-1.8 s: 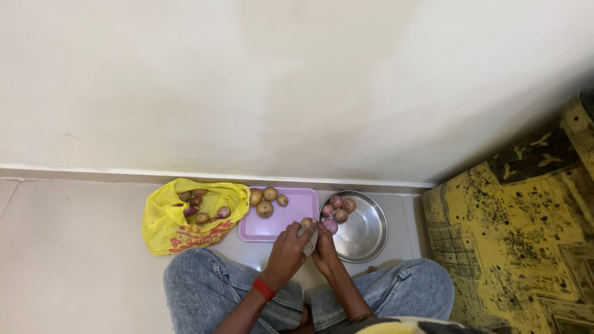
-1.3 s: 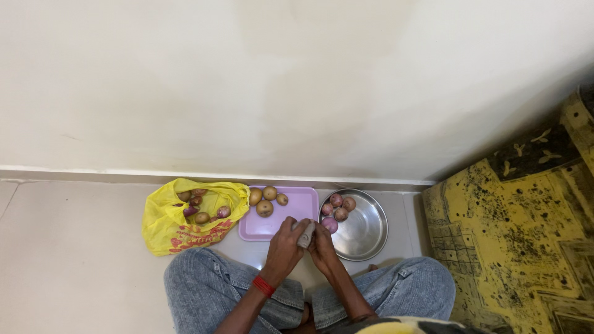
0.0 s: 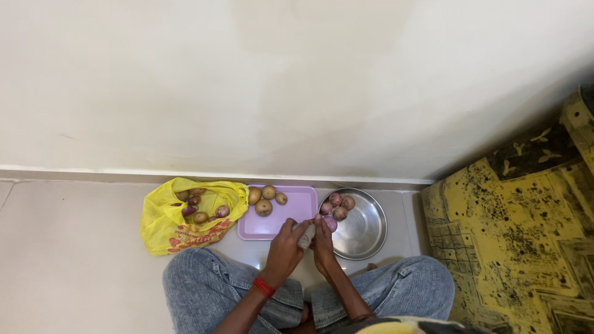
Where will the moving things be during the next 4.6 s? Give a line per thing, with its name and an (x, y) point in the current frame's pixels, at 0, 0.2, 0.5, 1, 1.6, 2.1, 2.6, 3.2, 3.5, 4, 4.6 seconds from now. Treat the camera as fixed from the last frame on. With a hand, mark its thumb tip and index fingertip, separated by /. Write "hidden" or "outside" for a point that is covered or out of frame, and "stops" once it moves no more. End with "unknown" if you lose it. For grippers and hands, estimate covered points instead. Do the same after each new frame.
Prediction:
grey cloth: (306, 236) (302, 234) (300, 233) (299, 232) (312, 245) (294, 227) (306, 238) (299, 231) (293, 229) (299, 232) (309, 241)
left hand: (298, 244)/(308, 221) (295, 242)/(304, 218) (294, 241)/(302, 217) (294, 239)/(302, 215) (304, 253)/(314, 228) (288, 237)/(295, 214) (298, 247)/(307, 222) (298, 240)/(300, 217) (288, 237)/(294, 214) (294, 240)/(300, 216) (301, 250)/(310, 225)

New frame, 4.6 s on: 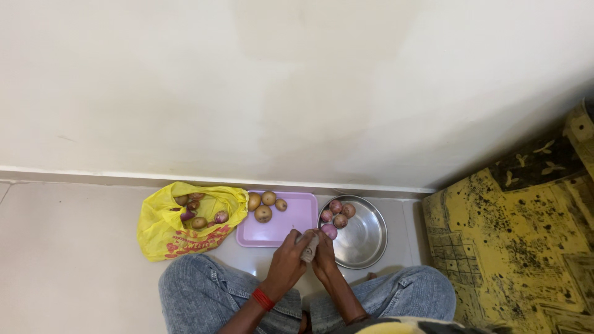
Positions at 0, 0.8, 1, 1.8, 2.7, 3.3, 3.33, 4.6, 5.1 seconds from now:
grey cloth: (309, 249) (291, 237) (294, 237) (298, 242) (300, 242) (303, 245) (301, 242) (302, 244) (307, 252)
left hand: (301, 258)/(310, 233) (286, 244)/(292, 222) (291, 243)/(297, 223) (293, 249)/(299, 226) (294, 251)/(301, 226) (296, 253)/(305, 230) (294, 252)/(302, 229) (298, 251)/(303, 228) (299, 262)/(310, 238)

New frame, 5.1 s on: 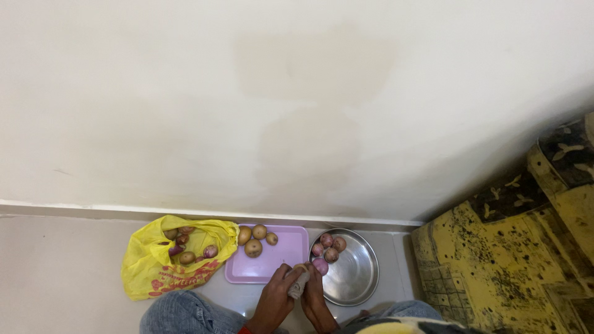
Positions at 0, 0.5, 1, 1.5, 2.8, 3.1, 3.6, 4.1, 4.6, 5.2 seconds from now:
grey cloth: (298, 284) (301, 284) (285, 270) (287, 271) (286, 271) (289, 272) (292, 280) (292, 283) (266, 268) (250, 266)
small brown potato: (300, 269) (300, 270) (295, 273) (296, 275) (293, 273) (295, 273) (294, 273) (293, 272) (292, 272) (282, 263)
left hand: (289, 295)/(301, 270) (290, 299)/(302, 272) (281, 278)/(287, 256) (282, 282)/(288, 256) (282, 277)/(287, 255) (281, 281)/(288, 257) (285, 288)/(294, 265) (285, 291)/(293, 266) (259, 278)/(266, 256) (245, 274)/(249, 252)
right hand: (309, 263)/(301, 265) (312, 267)/(304, 266) (301, 261)/(293, 268) (303, 263)/(295, 268) (301, 263)/(294, 263) (302, 261)/(293, 264) (302, 262)/(296, 265) (302, 264)/(295, 267) (297, 260)/(290, 267) (279, 272)/(282, 256)

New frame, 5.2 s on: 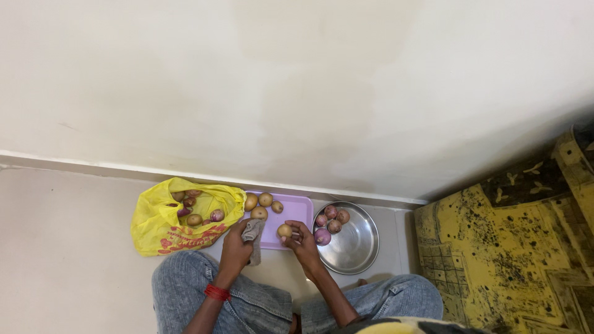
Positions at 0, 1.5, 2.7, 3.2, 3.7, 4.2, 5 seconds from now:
grey cloth: (253, 232) hidden hidden (265, 243) (266, 230) (286, 244) (288, 245)
small brown potato: (285, 231) (272, 220) stops
pale pinkish onion: (193, 194) (193, 194) (185, 191) (274, 221) (292, 244) (294, 244) hidden
left hand: (248, 239)/(252, 219) (260, 246)/(263, 235) (267, 244)/(266, 233) (258, 253)/(261, 232) (269, 238)/(265, 218) (281, 254)/(287, 230) (284, 254)/(288, 229)
right hand: (282, 239)/(285, 224) (210, 204)/(202, 192) (185, 198)/(177, 185) (287, 218)/(273, 210) (299, 245)/(295, 238) (300, 238)/(293, 236) (301, 236)/(294, 237)

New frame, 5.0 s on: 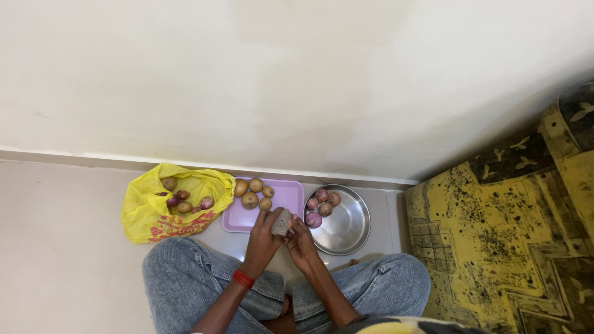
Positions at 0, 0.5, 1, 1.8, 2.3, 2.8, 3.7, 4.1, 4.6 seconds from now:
grey cloth: (281, 223) (281, 221) (286, 225) (281, 222) (290, 232) (287, 228) (282, 226) (285, 231) (281, 224)
left hand: (278, 232)/(281, 208) (278, 233)/(282, 208) (280, 236)/(286, 211) (279, 231)/(282, 208) (284, 241)/(290, 218) (279, 239)/(286, 214) (276, 236)/(282, 211) (278, 240)/(283, 215) (276, 233)/(280, 208)

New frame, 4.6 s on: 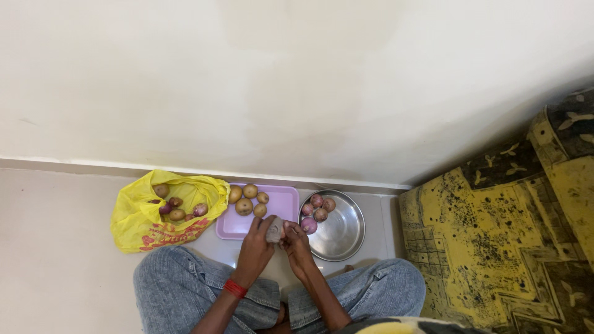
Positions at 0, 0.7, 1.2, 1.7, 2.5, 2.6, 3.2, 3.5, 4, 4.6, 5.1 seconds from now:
grey cloth: (275, 230) (285, 242) (288, 239) (283, 239) (286, 240) (276, 231) (278, 233) (276, 231) (277, 232) (288, 243) (276, 233)
left hand: (269, 239)/(274, 214) (275, 253)/(286, 226) (277, 250)/(288, 225) (275, 248)/(284, 224) (276, 250)/(286, 225) (274, 244)/(277, 218) (271, 245)/(278, 218) (271, 243)/(276, 218) (270, 242)/(277, 217) (280, 252)/(291, 228) (272, 241)/(277, 218)

